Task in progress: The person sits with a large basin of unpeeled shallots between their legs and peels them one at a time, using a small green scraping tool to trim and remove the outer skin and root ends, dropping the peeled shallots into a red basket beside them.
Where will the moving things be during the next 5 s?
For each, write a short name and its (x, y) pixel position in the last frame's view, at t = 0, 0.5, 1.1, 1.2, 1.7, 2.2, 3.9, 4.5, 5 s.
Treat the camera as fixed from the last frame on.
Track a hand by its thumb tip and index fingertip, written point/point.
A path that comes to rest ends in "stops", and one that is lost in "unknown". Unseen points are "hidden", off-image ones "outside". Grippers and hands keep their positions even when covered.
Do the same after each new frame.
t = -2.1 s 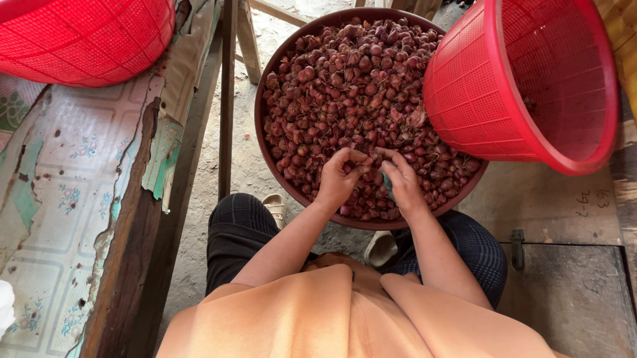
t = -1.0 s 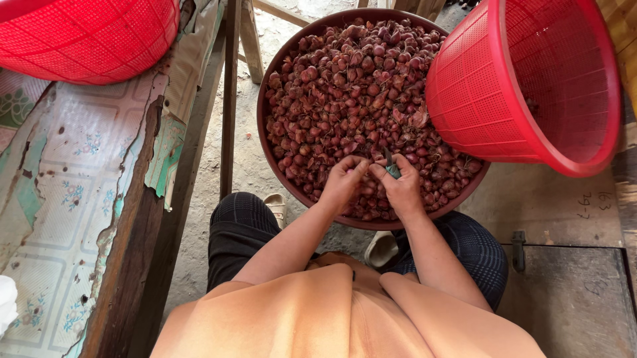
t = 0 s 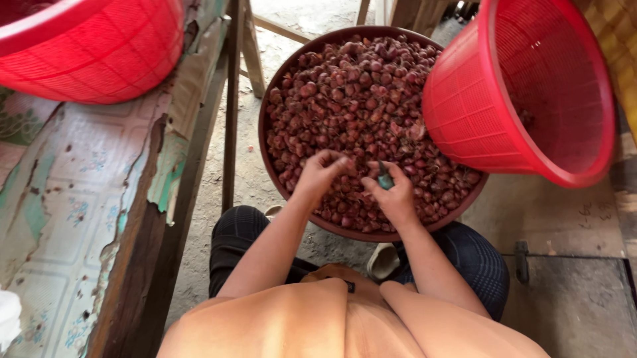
small green-handled knife: (384, 179) (380, 189) (385, 173) (386, 174) (386, 189) (385, 192) (387, 160) (404, 171) (374, 185)
small red shallot: (347, 163) (359, 163) (366, 161) (367, 162) (365, 164) (375, 174) hidden hidden hidden
left hand: (345, 159)/(345, 160) (361, 163)/(358, 162) (366, 160)/(361, 161) (366, 161)/(361, 162) (367, 166)/(355, 156) (374, 173)/(372, 169) (249, 10)/outside (345, 180)/(351, 169) (357, 173)/(348, 166)
right hand: (367, 179)/(371, 166) (376, 171)/(374, 156) (377, 169)/(372, 159) (377, 169)/(372, 159) (383, 169)/(377, 158) (383, 170)/(380, 166) (367, 159)/(370, 153) (387, 172)/(391, 167) (356, 188)/(362, 171)

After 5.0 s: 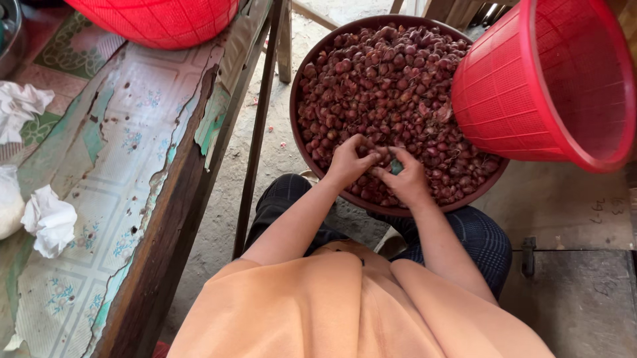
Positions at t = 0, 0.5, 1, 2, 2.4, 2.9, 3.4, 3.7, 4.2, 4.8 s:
small green-handled knife: (394, 165) (403, 157) (396, 164) (400, 160) (405, 157) (397, 179) hidden hidden hidden (406, 163)
left hand: (379, 153)/(370, 146) (378, 150)/(380, 148) (381, 150)/(383, 159) (387, 171)/(386, 148) (389, 167)/(388, 149) (374, 146)/(374, 147) (378, 150)/(374, 152) (383, 154)/(378, 156) (387, 160)/(383, 158) (380, 154)/(377, 153)
right hand: (377, 166)/(384, 151) (388, 156)/(390, 149) (378, 165)/(384, 154) (388, 158)/(388, 155) (393, 153)/(393, 152) (395, 156)/(390, 145) (387, 158)/(383, 151) (389, 158)/(386, 156) (393, 154)/(389, 155) (391, 156)/(396, 146)

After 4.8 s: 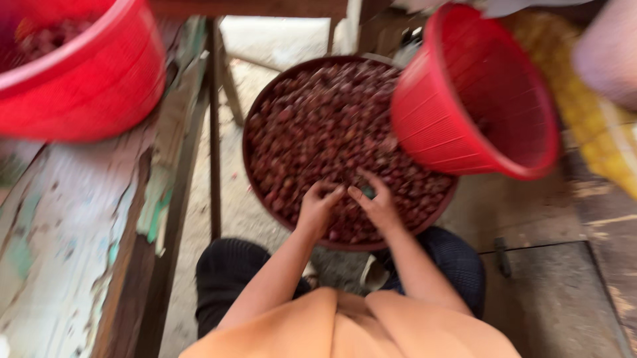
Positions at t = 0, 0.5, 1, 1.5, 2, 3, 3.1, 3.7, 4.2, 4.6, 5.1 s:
small green-handled knife: (367, 192) (371, 188) (368, 208) (359, 195) (368, 195) (363, 199) (367, 197) (359, 196) (364, 203) (362, 205) (356, 193)
left hand: (341, 188)/(339, 187) (347, 193)/(348, 190) (343, 190)/(342, 187) (343, 191)/(339, 188) (344, 191)/(346, 186) (341, 188)/(341, 187) (342, 189)/(342, 187) (339, 188)/(337, 187) (329, 182)/(329, 183) (290, 173)/(274, 153) (322, 178)/(322, 179)
right hand: (352, 188)/(355, 177) (358, 186)/(357, 185) (359, 187)/(357, 181) (353, 195)/(348, 189) (354, 193)/(356, 184) (350, 198)/(355, 192) (352, 196)/(356, 194) (352, 195)/(348, 184) (361, 186)/(354, 181) (358, 187)/(352, 180) (340, 193)/(344, 173)

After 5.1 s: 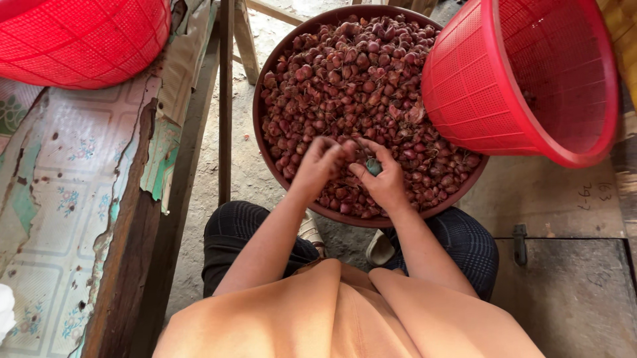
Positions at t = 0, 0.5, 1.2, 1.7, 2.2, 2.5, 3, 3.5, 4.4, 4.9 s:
small green-handled knife: (372, 165) (380, 176) (384, 159) (375, 163) (387, 165) (393, 159) (387, 161) (391, 147) hidden hidden
small red shallot: (348, 149) (354, 154) (367, 158) (359, 156) (366, 156) (360, 157) (366, 153) hidden hidden hidden
left hand: (337, 147)/(337, 148) (353, 157)/(348, 145) (362, 160)/(361, 160) (358, 158)/(355, 154) (360, 158)/(361, 152) (363, 156)/(365, 158) (364, 145)/(366, 154) outside (353, 144)/(366, 131) (383, 135)/(375, 124)
right hand: (355, 164)/(362, 143) (376, 148)/(365, 154) (369, 157)/(370, 152) (368, 163)/(367, 153) (373, 160)/(375, 154) (376, 157)/(379, 154) (370, 153)/(372, 154) (375, 142)/(373, 130) unknown

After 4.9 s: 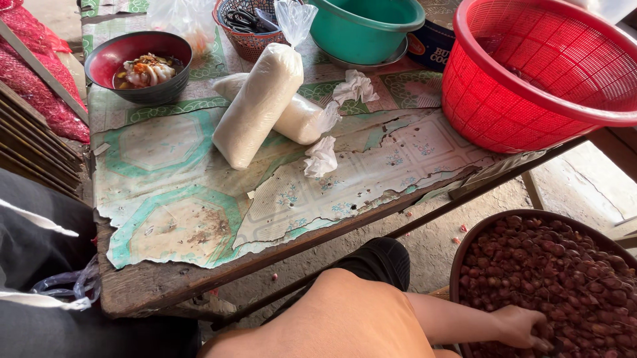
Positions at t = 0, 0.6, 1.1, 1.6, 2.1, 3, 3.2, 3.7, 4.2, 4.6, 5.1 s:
small green-handled knife: hidden hidden outside outside outside outside outside outside outside (498, 295) (491, 301)
small red shallot: hidden hidden hidden (520, 339) (513, 355) (513, 338) (518, 345) outside hidden hidden hidden
left hand: (563, 355)/(558, 338) (568, 351)/(557, 346) (543, 356)/(540, 351) (518, 333)/(514, 326) (509, 357)/(508, 347) (514, 335)/(506, 331) (514, 335)/(501, 332) (492, 330)/(496, 321) outside/(517, 344) (513, 313)/(500, 309) (504, 326)/(492, 317)

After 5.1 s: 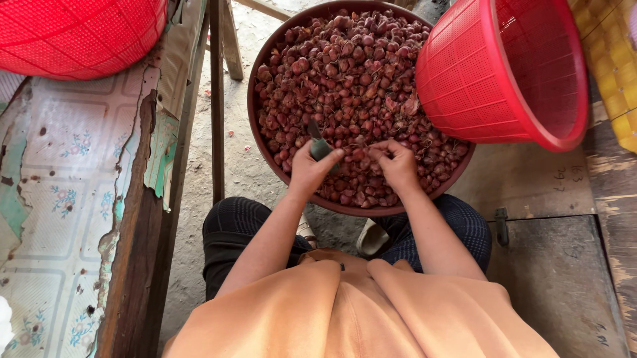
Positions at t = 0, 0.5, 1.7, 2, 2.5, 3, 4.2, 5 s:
small green-handled knife: (318, 145) (337, 151) (331, 153) (332, 155) (332, 156) (355, 147) (370, 170) (369, 162)
dry shallot skin strip: (373, 151) (389, 130) hidden hidden hidden hidden hidden hidden
pale shallot skin scrap: (410, 105) (410, 105) (410, 105) (409, 100) (440, 111) hidden hidden hidden
left hand: (340, 152)/(331, 152) (354, 159)/(346, 154) (347, 161)/(338, 157) (348, 163)/(339, 160) (348, 163)/(340, 159) (365, 160)/(357, 144) (349, 165)/(343, 158) (347, 159)/(348, 154)
right hand: (368, 151)/(370, 148) (426, 118)/(424, 120) (371, 145)/(363, 141) (418, 118)/(411, 96) (460, 109)/(458, 103) (400, 140)/(407, 112) (353, 167)/(360, 158) (354, 158)/(357, 159)

